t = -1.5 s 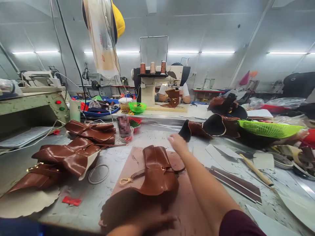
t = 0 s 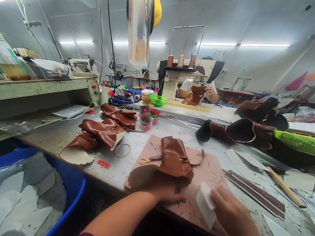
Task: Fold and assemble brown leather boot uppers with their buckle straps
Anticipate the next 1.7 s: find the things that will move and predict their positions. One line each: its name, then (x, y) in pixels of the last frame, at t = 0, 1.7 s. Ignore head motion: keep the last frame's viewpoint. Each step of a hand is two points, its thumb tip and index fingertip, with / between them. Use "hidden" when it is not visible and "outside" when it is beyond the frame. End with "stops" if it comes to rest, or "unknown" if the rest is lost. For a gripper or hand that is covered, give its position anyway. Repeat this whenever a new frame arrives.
brown leather boot upper with buckle strap: (167, 165) (177, 160)
left hand: (187, 203)/(187, 182) (189, 224)/(184, 183)

